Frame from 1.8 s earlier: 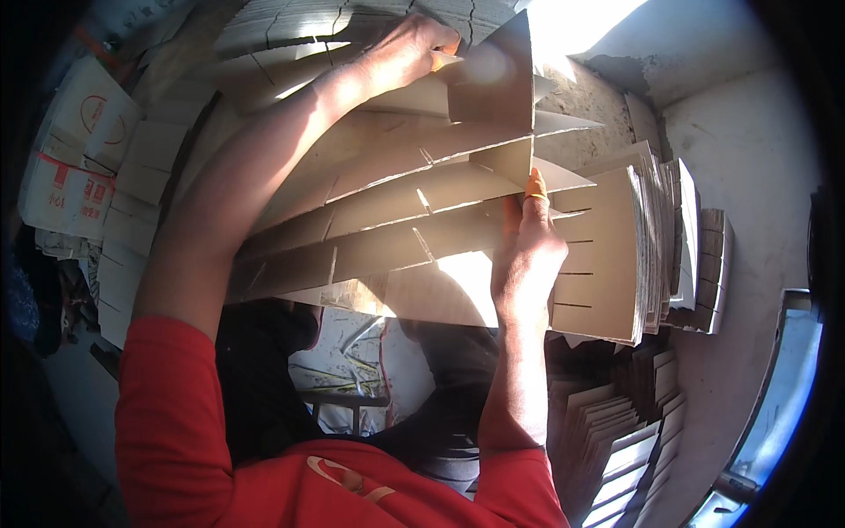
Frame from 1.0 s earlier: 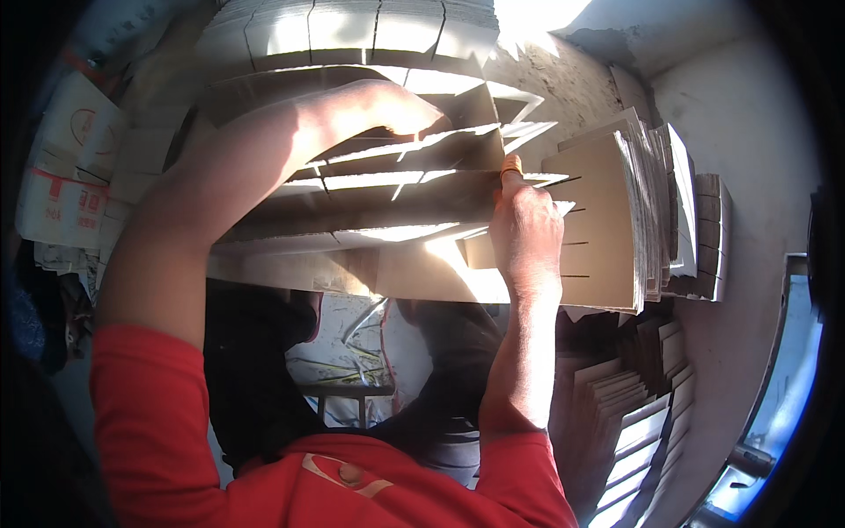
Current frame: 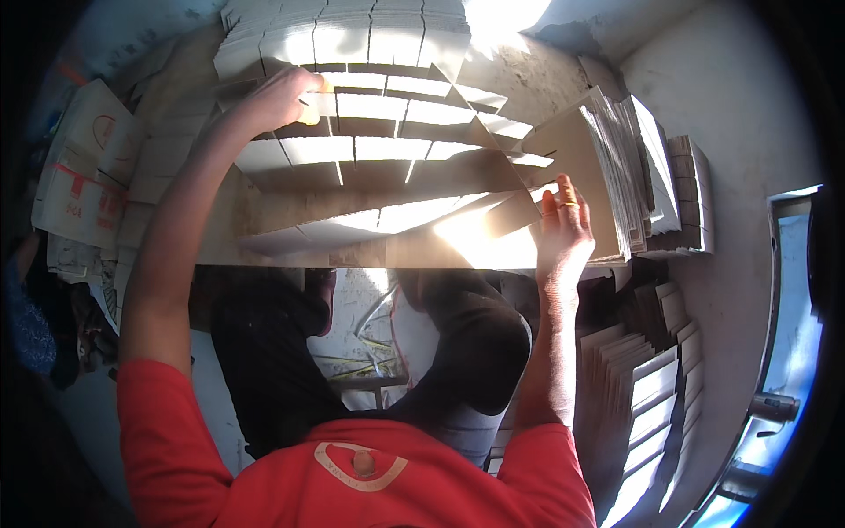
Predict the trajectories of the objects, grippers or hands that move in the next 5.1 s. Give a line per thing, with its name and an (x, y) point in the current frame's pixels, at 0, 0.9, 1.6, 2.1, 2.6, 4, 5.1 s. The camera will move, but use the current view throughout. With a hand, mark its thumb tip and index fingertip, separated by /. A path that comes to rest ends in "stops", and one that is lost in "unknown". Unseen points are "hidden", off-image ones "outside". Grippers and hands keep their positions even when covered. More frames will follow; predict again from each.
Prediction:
cardboard divider grid: (383, 156) (370, 151) (347, 140) (344, 138) (343, 138) (380, 149) (374, 151)
short slotted cardboard strip: (578, 172) (634, 151) (507, 119) (502, 117) (475, 121) (435, 153) (435, 153)
short slotted cardboard strip: hidden (562, 240) (562, 240) (562, 240) (562, 240) (562, 240) (631, 99)
left hand: (318, 107)/(320, 93) (341, 219)/(343, 199) (374, 201)/(373, 183) (379, 191)/(379, 183) (388, 187)/(383, 182) (370, 181)/(369, 154) (344, 193)/(341, 165)
right hand: (547, 200)/(560, 176) (641, 198)/(654, 203) (567, 151)/(581, 97) (565, 131)/(581, 83) (536, 142)/(549, 89) (595, 182)/(617, 163) (661, 151)/(669, 140)

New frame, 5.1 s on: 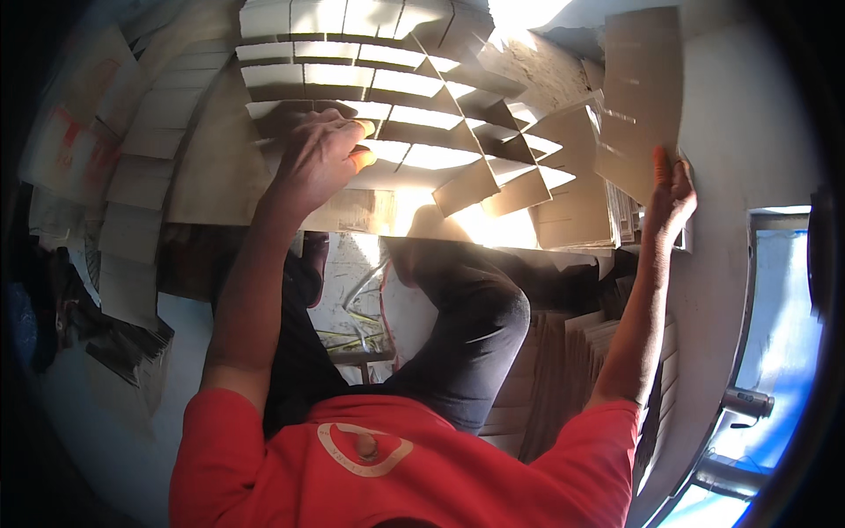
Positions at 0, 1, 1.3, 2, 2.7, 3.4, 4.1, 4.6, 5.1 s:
cardboard divider grid: (403, 119) (327, 106) (319, 101) (343, 106) (399, 117) (409, 125) (259, 116) (245, 122) (287, 121)
short slotted cardboard strip: (640, 106) (433, 86) (430, 86) (404, 94) (396, 123) (396, 123) hidden hidden hidden
short slotted cardboard strip: (578, 191) (578, 191) (578, 191) (578, 191) (578, 191) (596, 143) (348, 68) (339, 80) (312, 94)
left hand: (368, 156)/(367, 129) (354, 150)/(370, 136) (366, 155)/(371, 139) (366, 142)/(365, 137) (370, 150)/(370, 134) (300, 156)/(297, 118) (309, 156)/(309, 142) stops
right hand: (658, 152)/(665, 144) (483, 89)/(490, 37) (485, 100)/(495, 47) (437, 129)/(427, 79) (452, 140)/(465, 98) (624, 185)/(638, 191) (436, 64)/(449, 7) (406, 73)/(411, 24) (351, 120)/(350, 101)

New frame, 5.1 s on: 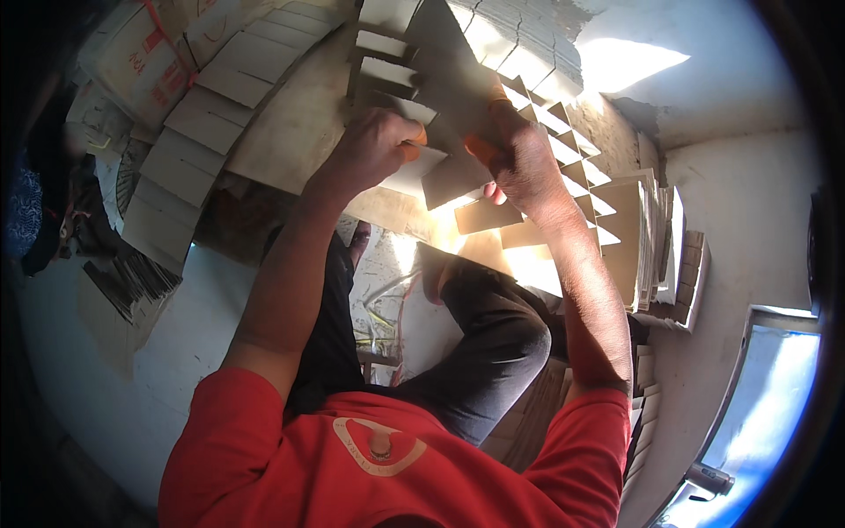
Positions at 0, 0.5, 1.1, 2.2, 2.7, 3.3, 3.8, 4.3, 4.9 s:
cardboard divider grid: (469, 132) (480, 124) (484, 159) (245, 77) (261, 75) (289, 75) stops
short slotted cardboard strip: (456, 106) (441, 138) hidden hidden hidden hidden hidden hidden hidden
short slotted cardboard strip: (621, 238) (621, 238) (621, 238) (621, 238) (627, 248) (703, 197) (648, 114) (635, 111) (620, 116)
long slotted cardboard strip: hidden hidden hidden hidden hidden hidden (457, 58) (462, 67) (462, 89)
left hand: (416, 153)/(415, 142) (411, 152)/(420, 132) (431, 120)/(460, 90) (223, 146)/(217, 122) (257, 142)/(254, 123) (370, 102)/(371, 80) (502, 60)/(513, 44) (511, 76)/(521, 76) (536, 127)/(528, 120)
right hand: (472, 141)/(473, 122) (457, 166)/(461, 112) (494, 182)/(508, 160) (620, 272)/(642, 268) (622, 265)/(640, 268) (681, 236)/(677, 240) (623, 164)/(642, 152) (615, 162)/(628, 145) (600, 153)/(624, 138)

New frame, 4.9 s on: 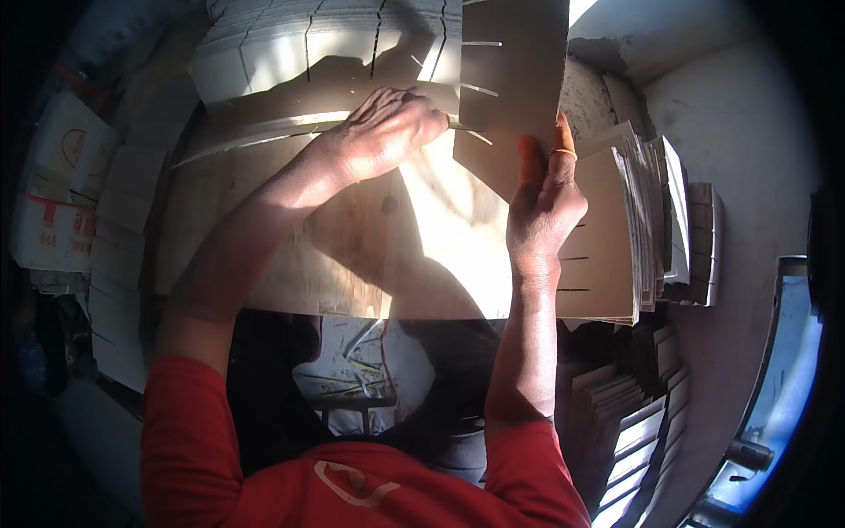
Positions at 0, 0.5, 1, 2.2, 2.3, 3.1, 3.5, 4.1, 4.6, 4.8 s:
short slotted cardboard strip: (512, 92) (502, 87) (514, 71) (502, 75) (483, 75) (493, 67) (488, 73) (482, 79) (484, 67) (478, 69)
long slotted cardboard strip: (317, 129) (364, 163) (399, 186) (393, 207) (394, 204) (394, 218) stops
long slotted cardboard strip: hidden hidden (332, 82) (351, 117) (352, 133) (385, 166) (386, 172) (389, 178) stops
long slotted cardboard strip: hidden hidden hidden hidden hidden (329, 78) (318, 84) (337, 100) (392, 133) (387, 132)
left hand: (429, 136)/(419, 129) (448, 190)/(447, 169) (385, 47)/(396, 27) (430, 141)/(446, 135) (433, 156)/(444, 138) (381, 42)/(391, 33) (396, 58)/(405, 51) (421, 107)/(431, 93) (394, 50)/(400, 16) (383, 39)/(394, 22)
right hand: (529, 143)/(558, 111) (510, 150)/(528, 128) (517, 148)/(535, 122) (496, 158)/(536, 116) (493, 160)/(526, 119) (500, 162)/(533, 120) (496, 166)/(529, 122) (493, 175)/(515, 132) stops

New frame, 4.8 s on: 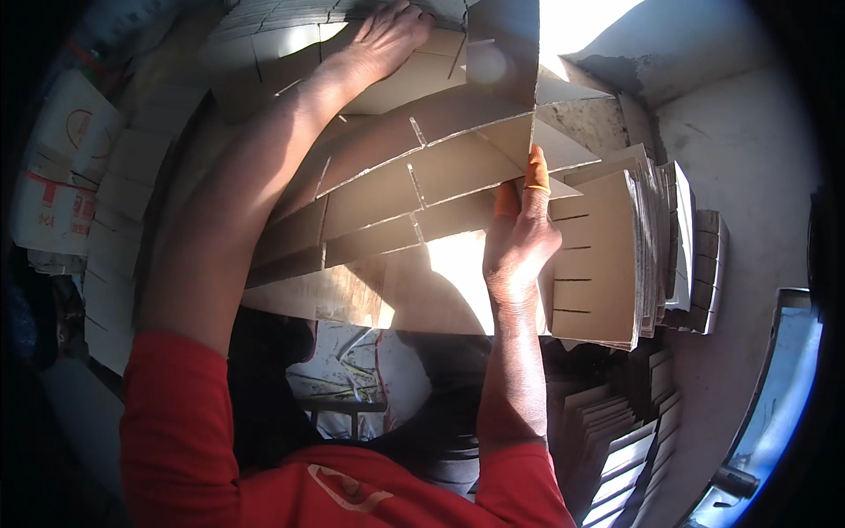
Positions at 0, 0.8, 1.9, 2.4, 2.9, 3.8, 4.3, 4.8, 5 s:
short slotted cardboard strip: (503, 82) (509, 109) (494, 335) stops
long slotted cardboard strip: (403, 235) (404, 238) (385, 269) (385, 269) (381, 269) (363, 280) (364, 284) (373, 276) (373, 276)
long slotted cardboard strip: (400, 187) (398, 183) (368, 165) stops
long slotted cardboard strip: (403, 137) (405, 145) (376, 167) (386, 170) (287, 163) stops
long slotted cardboard strip: (350, 69) (350, 67) (378, 134) (386, 145) (234, 159) stops
short slotted cardboard strip: (591, 259) (591, 259) (591, 259) (602, 259) (682, 253) (530, 257) (490, 268) (422, 241) (409, 233)
left hand: (406, 42)/(419, 25) (420, 51)/(436, 47) (327, 165)/(318, 144) (306, 168)/(310, 134) (359, 264)/(359, 232) (361, 266)/(367, 250) (370, 266)/(377, 249) (372, 261)/(381, 243) (374, 263)/(379, 241)
right hand: (509, 190)/(539, 147) (509, 201)/(539, 156) (591, 252)/(615, 231) (622, 284)/(641, 279) (698, 284)/(712, 263) (601, 235)/(635, 172) (570, 222)/(584, 160) (477, 268)/(488, 171) (474, 261)/(463, 182)

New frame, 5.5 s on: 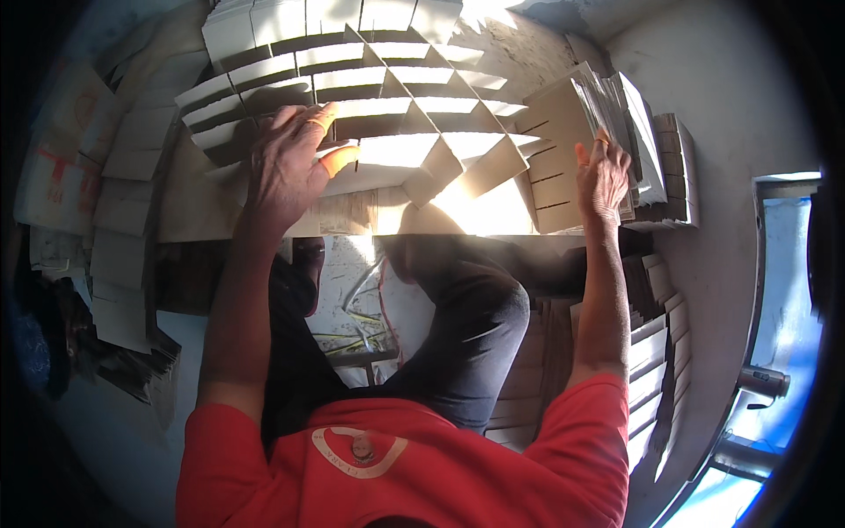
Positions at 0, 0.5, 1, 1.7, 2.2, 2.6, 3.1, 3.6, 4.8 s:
long slotted cardboard strip: (372, 156) (374, 157) (346, 169) (343, 166) (340, 163) (342, 162) (344, 166) (369, 157) (294, 178)
short slotted cardboard strip: (557, 156) (580, 137) (386, 80) (358, 82) (349, 87) (344, 100) (343, 118) stops
short slotted cardboard strip: hidden (555, 197) (555, 197) (555, 197) (555, 197) (555, 197) (555, 197) (562, 156) (250, 101)
left hand: (352, 150)/(337, 105) (342, 146)/(323, 109) (324, 159)/(320, 137) (326, 152)/(327, 139) (328, 150)/(327, 142) (331, 149)/(330, 139) (328, 152)/(331, 131) (311, 159)/(301, 115) (276, 166)/(274, 153)
right hand: (582, 148)/(598, 133) (610, 162)/(627, 165) (494, 60)/outside (441, 54)/outside (390, 45)/outside (373, 74)/(359, 57) (400, 104)/(388, 94) (588, 181)/(612, 166) (344, 58)/outside

